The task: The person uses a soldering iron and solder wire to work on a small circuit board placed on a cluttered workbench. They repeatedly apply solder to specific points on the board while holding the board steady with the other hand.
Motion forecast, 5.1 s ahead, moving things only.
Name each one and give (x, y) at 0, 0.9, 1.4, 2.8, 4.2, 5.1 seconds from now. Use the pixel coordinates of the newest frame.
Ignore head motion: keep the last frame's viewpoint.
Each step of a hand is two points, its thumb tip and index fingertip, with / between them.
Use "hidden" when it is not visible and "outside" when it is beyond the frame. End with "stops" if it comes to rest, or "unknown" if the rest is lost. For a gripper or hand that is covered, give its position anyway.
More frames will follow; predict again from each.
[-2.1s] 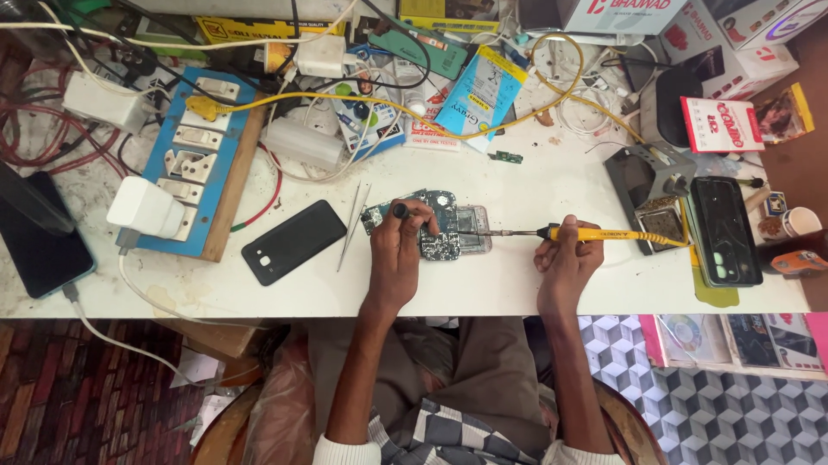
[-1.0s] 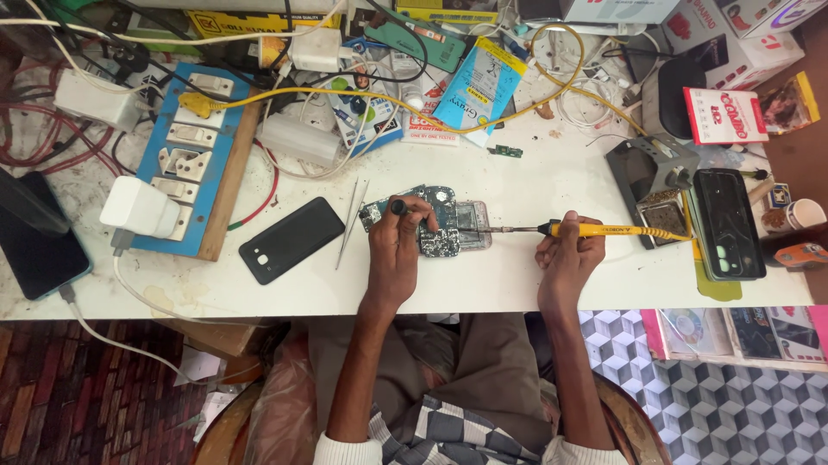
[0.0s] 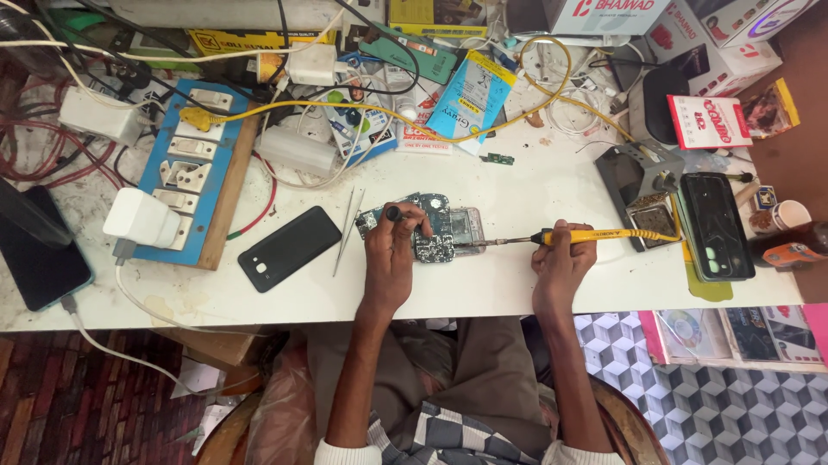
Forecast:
small black screwdriver: (399, 216) (400, 217) (404, 224) (422, 228) (410, 229) (412, 231)
left hand: (408, 214)/(422, 217) (411, 216)/(425, 217) (411, 220)/(428, 225) (430, 222)/(443, 234) (420, 225)/(433, 239) (421, 226)/(435, 238)

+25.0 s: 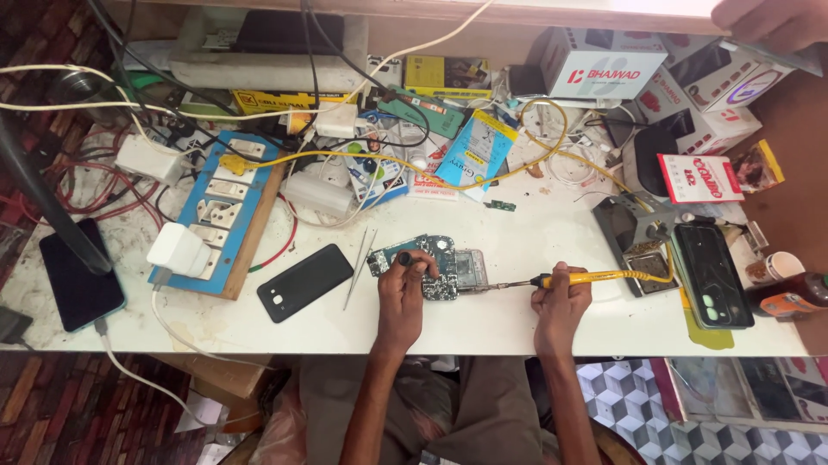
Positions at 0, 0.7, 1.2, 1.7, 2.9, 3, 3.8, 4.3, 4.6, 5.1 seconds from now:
small black screwdriver: (409, 260) (412, 259) (412, 263) (413, 264) (393, 264) (390, 264) (353, 239) stops
left hand: (422, 259)/(434, 267) (426, 259)/(437, 268) (423, 261)/(436, 271) (424, 261)/(439, 269) (398, 262)/(418, 263) (389, 258)/(410, 258) (335, 272)/(353, 236) (213, 269)/(138, 288) (235, 284)/(168, 302) (223, 260)/(173, 274)

